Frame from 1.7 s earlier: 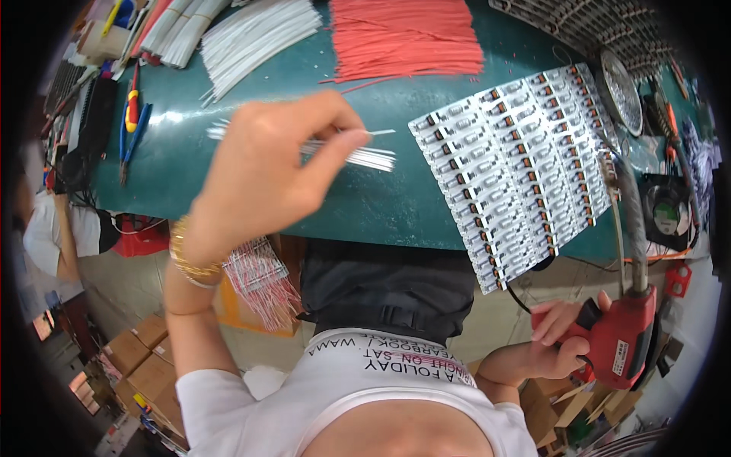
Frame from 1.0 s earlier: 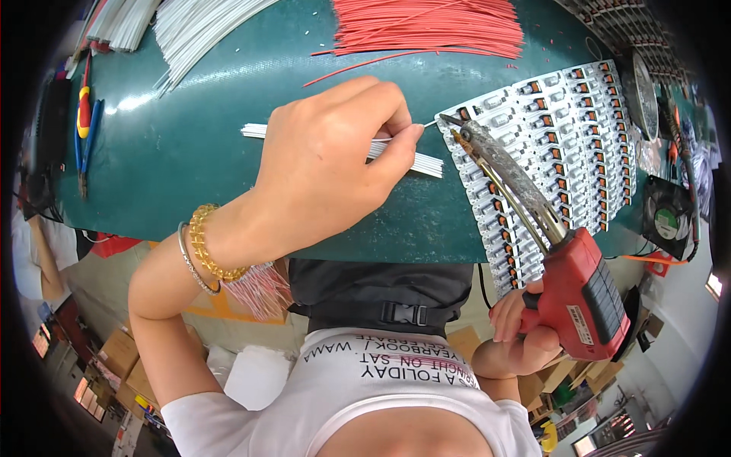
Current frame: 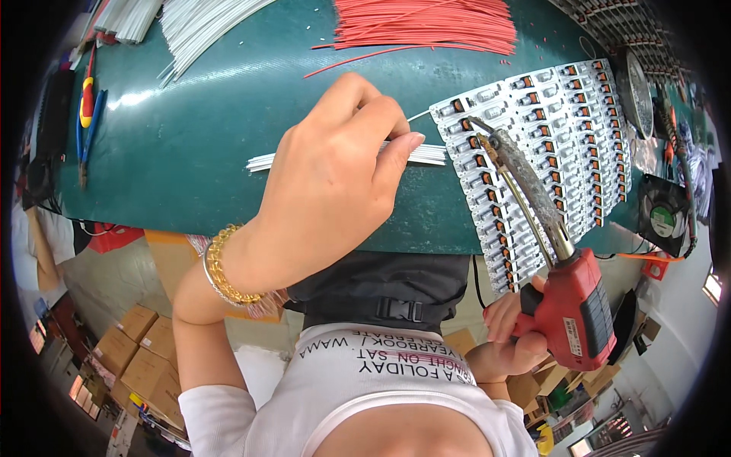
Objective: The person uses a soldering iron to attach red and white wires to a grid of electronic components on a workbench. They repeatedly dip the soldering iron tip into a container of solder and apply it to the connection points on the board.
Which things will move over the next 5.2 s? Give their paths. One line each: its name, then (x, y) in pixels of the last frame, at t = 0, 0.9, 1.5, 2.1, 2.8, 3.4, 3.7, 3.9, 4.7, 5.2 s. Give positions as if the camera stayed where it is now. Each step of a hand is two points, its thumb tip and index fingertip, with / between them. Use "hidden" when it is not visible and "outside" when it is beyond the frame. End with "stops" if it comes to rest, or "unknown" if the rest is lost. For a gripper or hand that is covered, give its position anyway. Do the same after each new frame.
red soldering gun: (565, 274) (570, 286) (563, 297) (556, 293) (549, 300) (556, 304) (564, 307) (555, 307) (565, 311) (545, 318)
small bunch of white wires: (348, 158) (351, 162) (358, 167) (355, 169) (367, 179) (369, 179) (374, 185) (374, 187) (380, 191) (384, 202)
left hand: (400, 138)/(391, 137) (403, 134)/(392, 138) (408, 150)/(405, 149) (407, 149)/(403, 148) (421, 165)/(415, 165) (419, 163)/(417, 161) (426, 178)/(424, 175) (429, 182)/(423, 180) (429, 193)/(428, 189) (435, 199)/(436, 203)
right hand: (533, 352)/(539, 267) (535, 343)/(542, 287) (532, 363)/(536, 291) (523, 354)/(534, 288) (520, 356)/(526, 303) (532, 367)/(535, 291) (534, 371)/(538, 297) (531, 369)/(531, 302) (534, 371)/(537, 298) (518, 375)/(521, 317)

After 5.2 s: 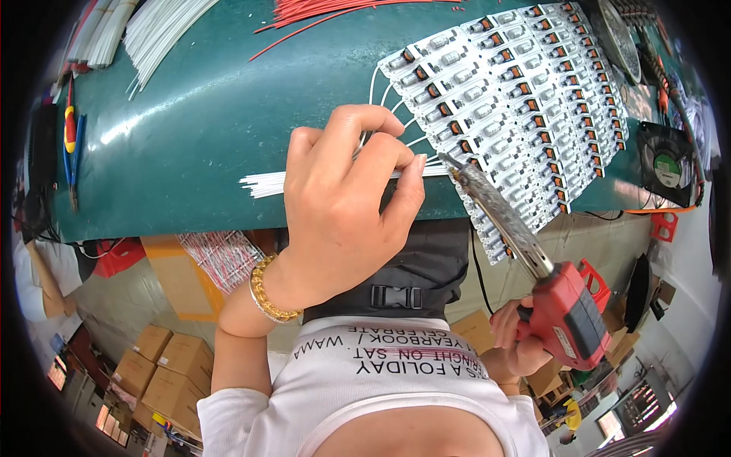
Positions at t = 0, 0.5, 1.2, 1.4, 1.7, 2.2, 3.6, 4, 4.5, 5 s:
red soldering gun: (552, 286) (554, 286) (559, 287) (563, 287) (568, 296) (551, 301) hidden (571, 312) (545, 313) (558, 315)
small bunch of white wires: (345, 174) (345, 173) (350, 169) (353, 169) (350, 144) (343, 167) (353, 167) (354, 170) (359, 167) (359, 166)
left hand: (402, 164)/(402, 166) (401, 161)/(401, 164) (399, 164)/(406, 158) (399, 172)/(405, 163) (386, 174)/(376, 166) (413, 183)/(406, 192) (407, 181)/(390, 189) (425, 198)/(420, 207) stops

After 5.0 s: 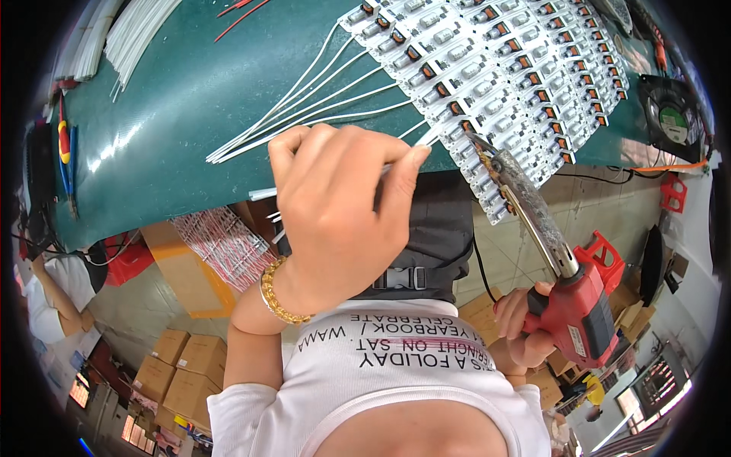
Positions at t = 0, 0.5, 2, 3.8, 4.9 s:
red soldering gun: (571, 283) (558, 294) (558, 308) (546, 315) (545, 320)
small bunch of white wires: (329, 128) (336, 135) (346, 138) (365, 149) (366, 153)
left hand: (405, 152)/(398, 161) (417, 171)/(412, 181) (425, 186)/(422, 190) (442, 221)/(438, 224) (446, 227)/(444, 227)
right hand: (548, 345)/(538, 273) (524, 364)/(525, 296) (525, 367)/(524, 308) (525, 367)/(524, 312) (540, 344)/(525, 313)

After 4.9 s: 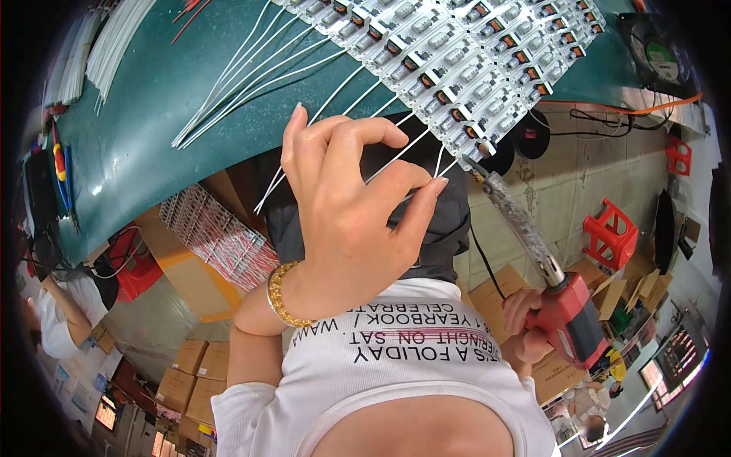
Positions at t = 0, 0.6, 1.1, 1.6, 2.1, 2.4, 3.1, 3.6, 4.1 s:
red soldering gun: (557, 291) (568, 295) (600, 264) (595, 193) (600, 180) (578, 152) (551, 148) (577, 173) (553, 144)
small bunch of white wires: (320, 114) (322, 112) (297, 94) stops
small bunch of red wires: hidden hidden hidden hidden outside (222, 59) (240, 71) (237, 75) (246, 82)
left hand: (421, 184)/(415, 182) (422, 188)/(415, 185) (408, 197)/(401, 182) outside outside (239, 44)/(226, 55) (256, 57)/(237, 72) (250, 61)/(236, 72) (263, 70)/(247, 76)
right hand: (553, 318)/(536, 285) (549, 356)/(545, 277) (569, 331)/(567, 246) (582, 266)/(563, 191) (581, 259)/(565, 179) (555, 259)/(531, 153) (546, 257)/(516, 186) (566, 269)/(548, 191) (554, 269)/(499, 149)

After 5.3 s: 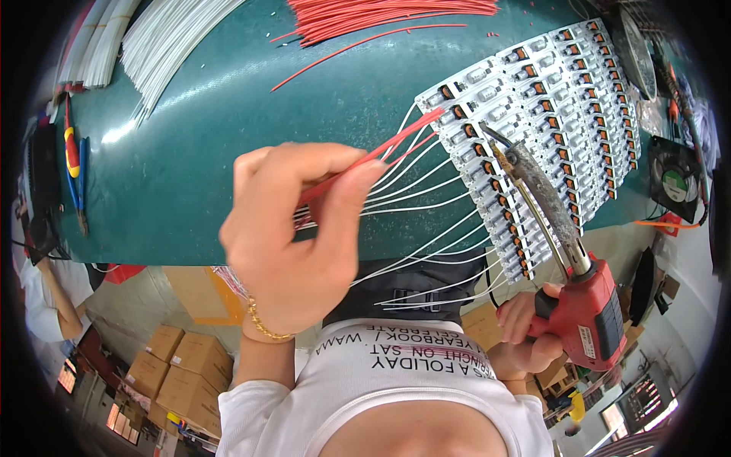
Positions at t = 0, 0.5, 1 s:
red soldering gun: (580, 282) (557, 257) (564, 264)
small bunch of red wires: (348, 174) (371, 138) (373, 139)
left hand: (364, 165)/(352, 165) (392, 139)/(377, 143) (388, 136)/(377, 140)
right hand: (557, 356)/(547, 271) (545, 341)/(526, 262) (540, 344)/(532, 262)

